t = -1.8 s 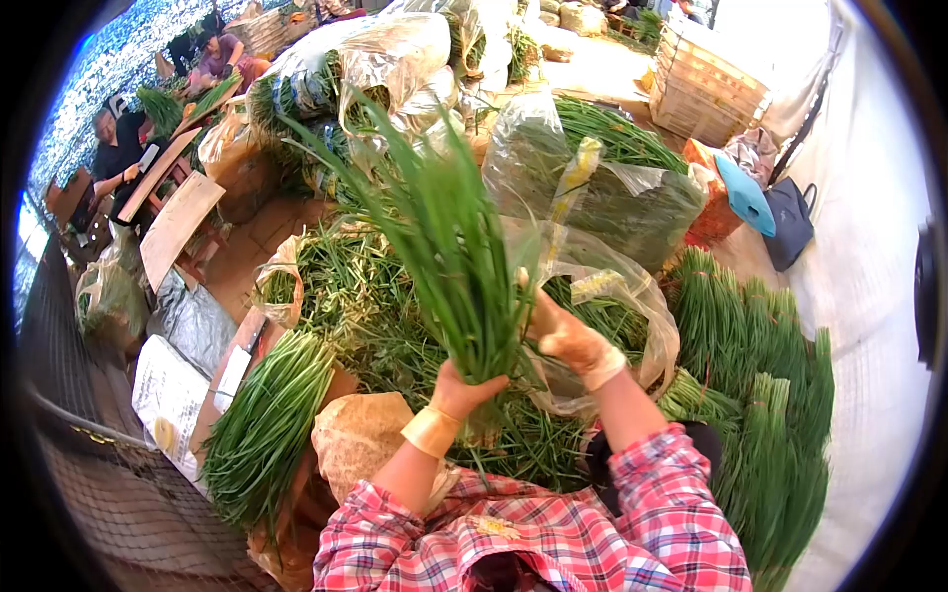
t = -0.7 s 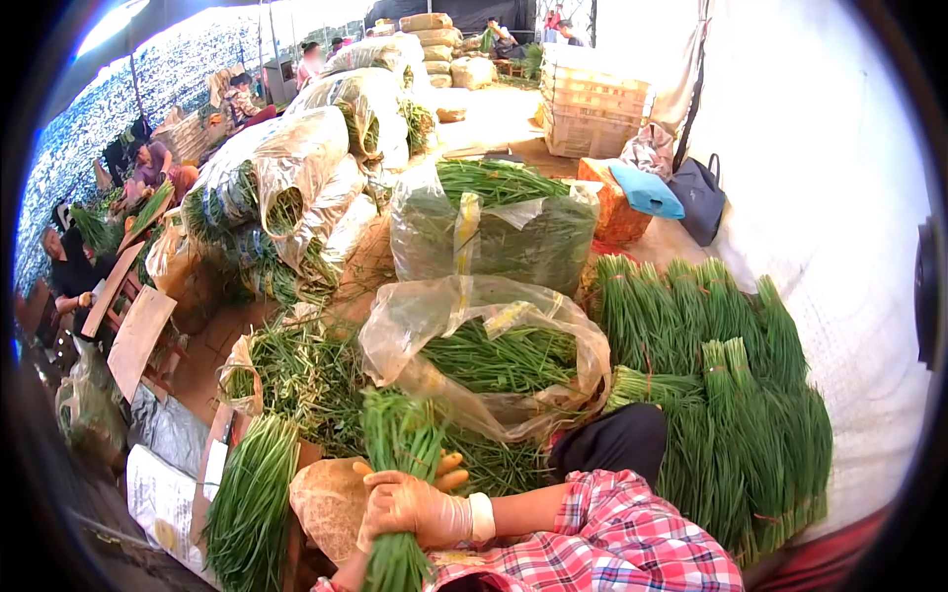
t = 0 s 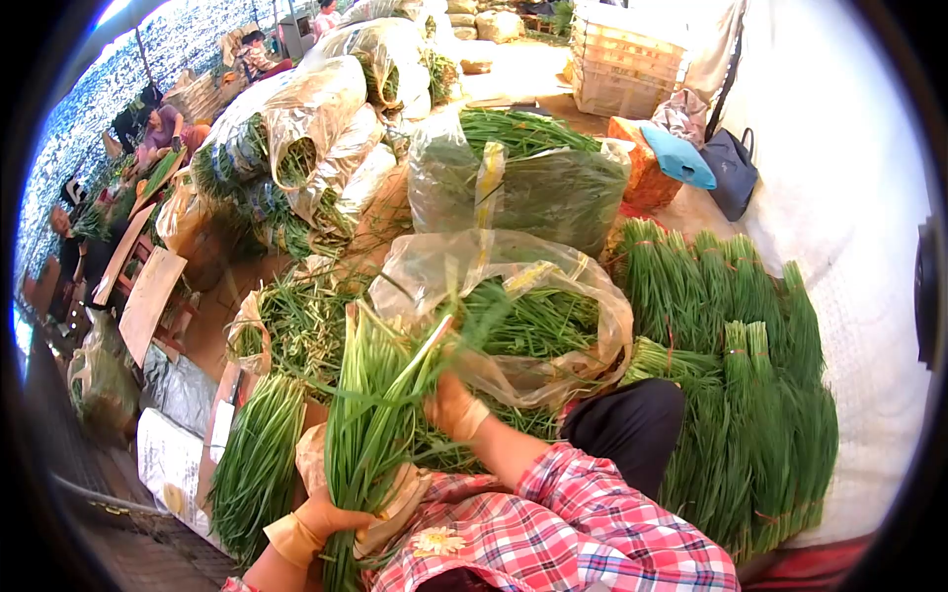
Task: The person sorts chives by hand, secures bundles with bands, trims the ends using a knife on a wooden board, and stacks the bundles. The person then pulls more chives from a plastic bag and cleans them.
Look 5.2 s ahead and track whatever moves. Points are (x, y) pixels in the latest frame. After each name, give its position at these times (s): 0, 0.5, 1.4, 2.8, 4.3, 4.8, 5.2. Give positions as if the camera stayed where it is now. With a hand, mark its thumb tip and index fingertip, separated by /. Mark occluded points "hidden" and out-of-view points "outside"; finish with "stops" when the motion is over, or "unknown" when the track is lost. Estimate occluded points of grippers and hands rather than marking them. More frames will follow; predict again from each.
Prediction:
bunch of green chives: (363, 437) (337, 463) (315, 469) (340, 481) (328, 506) (281, 451) (313, 441)
left hand: (372, 518)/(370, 476) (338, 531)/(340, 507) (329, 529)/(332, 506) (309, 530)/(304, 484) (302, 536)/(309, 491) (311, 529)/(313, 505) (335, 520)/(342, 507)
right hand: (438, 345)/(396, 349) (532, 261)/(513, 264) (477, 319)/(478, 318) (424, 338)/(429, 339) (422, 402)/(423, 390) (441, 413)/(446, 402) (371, 363)/(363, 312)

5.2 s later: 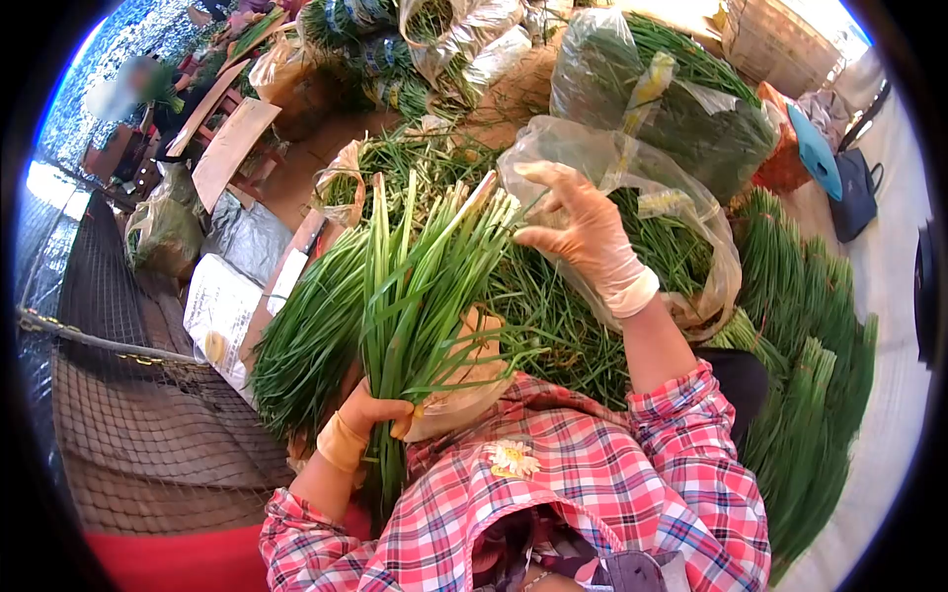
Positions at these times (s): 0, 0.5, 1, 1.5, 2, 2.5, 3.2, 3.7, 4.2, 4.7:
bunch of green chives: (407, 311) (388, 319) (406, 325) (402, 321) (363, 315) (364, 321) (390, 337) (389, 338) (396, 347) (407, 349)
left hand: (407, 410)/(417, 395) (389, 408)/(399, 404) (402, 409)/(412, 407) (400, 409)/(409, 406) (368, 398)/(381, 389) (365, 412)/(377, 404) (380, 421)/(391, 402) (383, 421)/(391, 399) (390, 417)/(398, 397) (396, 422)/(399, 403)
right hand: (519, 235)/(525, 173) (571, 266)/(571, 246) (559, 213)/(549, 219) (514, 252)/(499, 264) (650, 205)/(650, 201) (480, 329)/(463, 318) (458, 277)/(478, 252) (558, 253)/(560, 243) (448, 287)/(442, 293) (502, 277)/(511, 269)

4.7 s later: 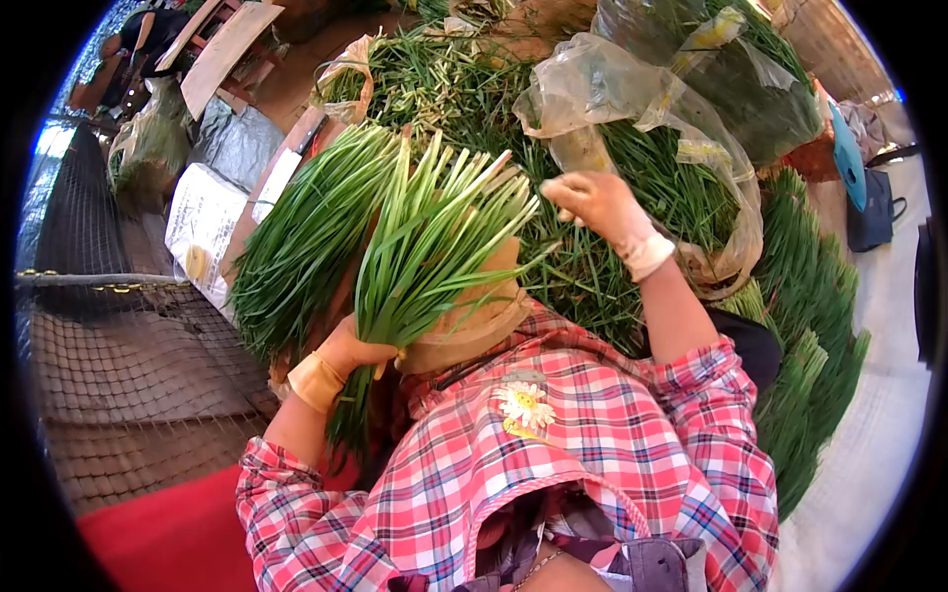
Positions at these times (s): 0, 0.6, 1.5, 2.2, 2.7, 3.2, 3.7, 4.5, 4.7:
left hand: (397, 353)/(401, 330) (405, 357)/(413, 329) (402, 344)/(397, 309) (425, 363)/(418, 322) (419, 362)/(432, 328) (428, 362)/(432, 325) (421, 360)/(430, 328) (406, 374)/(414, 354) (409, 371)/(415, 355)
right hand: (545, 192)/(550, 186) (534, 183)/(526, 207) (474, 225)/(476, 201) (456, 269)/(483, 259) (540, 228)/(548, 228) (504, 228)/(509, 224) (532, 253)/(538, 257) (727, 144)/(704, 133) (624, 223)/(622, 201)

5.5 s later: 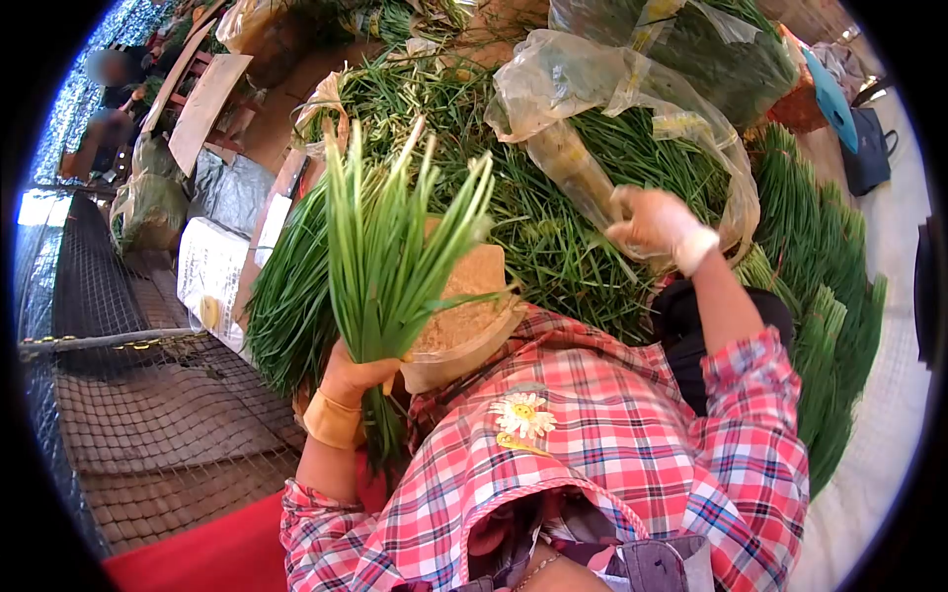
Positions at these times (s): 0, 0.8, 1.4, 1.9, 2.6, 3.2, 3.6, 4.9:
bunch of green chives: (388, 274) (604, 165) (546, 224) (546, 245) (512, 259) (558, 210) (603, 222) (681, 250)
left hand: (395, 367)/(399, 339) (490, 290)/(483, 231) (542, 224)/(550, 143) (545, 219)/(550, 169) (519, 247)/(529, 179) (489, 157)/(502, 148) (547, 163)/(502, 130) (603, 252)/(637, 182)
right hand: (590, 214)/(586, 210) (604, 137)/(569, 126) (565, 260)/(539, 272) (549, 179)/(568, 167) (548, 127)/(559, 134) (550, 257)/(537, 202) (613, 262)/(566, 221) (703, 307)/(629, 262)

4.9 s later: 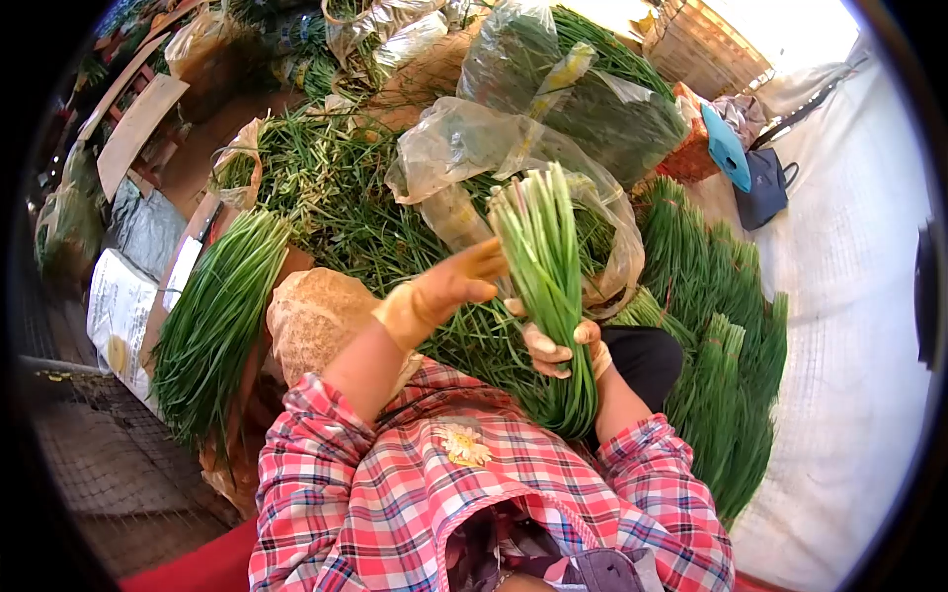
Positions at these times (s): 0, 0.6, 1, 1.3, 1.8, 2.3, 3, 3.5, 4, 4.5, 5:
bunch of green chives: (555, 289) (511, 303) (485, 306) (481, 303) (471, 303) (463, 313) (451, 322) (449, 319) (295, 196) (301, 173) (367, 157)
left hand: (484, 293)/(518, 235) (532, 249)/(532, 222) (489, 253)/(496, 220) (494, 264)/(499, 233) (483, 263)/(485, 235) (471, 281)/(486, 250) (455, 286)/(471, 248) (466, 284)/(475, 256) (198, 157)/(209, 141) (151, 118)/(154, 99) (238, 67)/(242, 48)
right hand: (580, 334)/(510, 304) (486, 218)/(486, 150) (454, 218)/(461, 155) (450, 204)/(439, 156) (441, 214)/(434, 180) (440, 164)/(449, 174) (469, 159)/(473, 168) (437, 219)/(444, 202) (493, 316)/(482, 297) (514, 260)/(499, 263) (504, 174)/(478, 174)

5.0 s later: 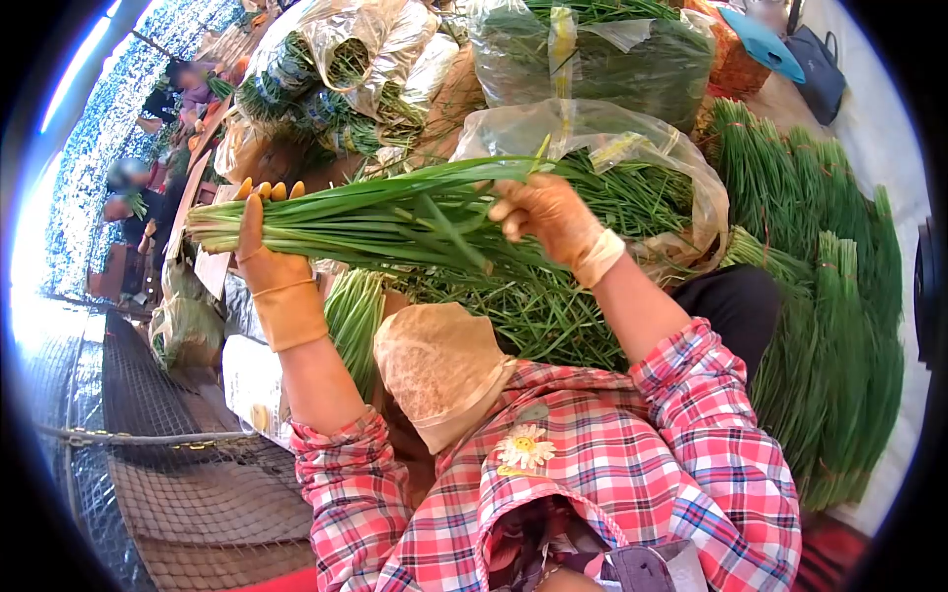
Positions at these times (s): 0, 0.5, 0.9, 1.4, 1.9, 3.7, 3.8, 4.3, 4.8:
bunch of green chives: (378, 219) (341, 218) (372, 212) (483, 193) (381, 239) (449, 53) (490, 1) (267, 261) (300, 349)
left hand: (250, 199)/(247, 183) (223, 203)/(220, 195) (285, 171)/(274, 162) (384, 169)/(408, 142) (280, 205)/(272, 185) (353, 337)/(365, 328) (335, 330)/(347, 316) (303, 377)/(298, 353) (360, 366)/(312, 342)
right hand: (506, 180)/(488, 188) (597, 322)/(589, 303) (451, 272)/(435, 183) (470, 209)/(447, 202) (622, 285)/(630, 274) (444, 44)/(435, 34) outside (302, 284)/(302, 276) (332, 347)/(303, 322)

